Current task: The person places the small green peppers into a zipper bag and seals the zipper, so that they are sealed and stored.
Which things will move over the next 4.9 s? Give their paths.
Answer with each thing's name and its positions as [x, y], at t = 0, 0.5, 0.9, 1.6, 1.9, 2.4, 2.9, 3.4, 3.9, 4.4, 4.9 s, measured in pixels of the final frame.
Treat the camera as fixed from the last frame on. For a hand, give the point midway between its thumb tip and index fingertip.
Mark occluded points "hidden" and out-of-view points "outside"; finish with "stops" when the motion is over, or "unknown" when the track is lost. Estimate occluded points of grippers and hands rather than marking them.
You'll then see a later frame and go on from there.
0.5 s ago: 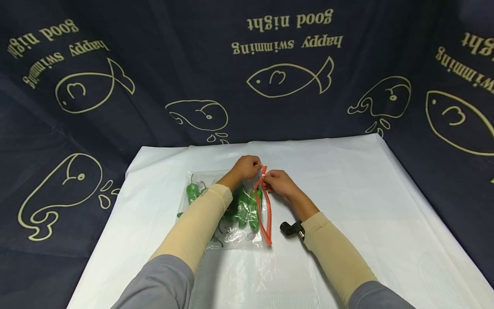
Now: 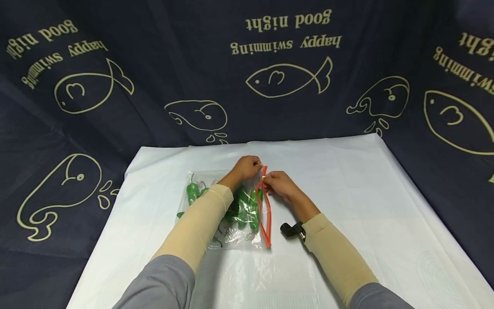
right hand: [263, 182] [264, 187] [266, 189] [266, 194] [267, 197] [268, 202] [269, 208] [271, 217] [274, 223] [275, 230] [278, 242]

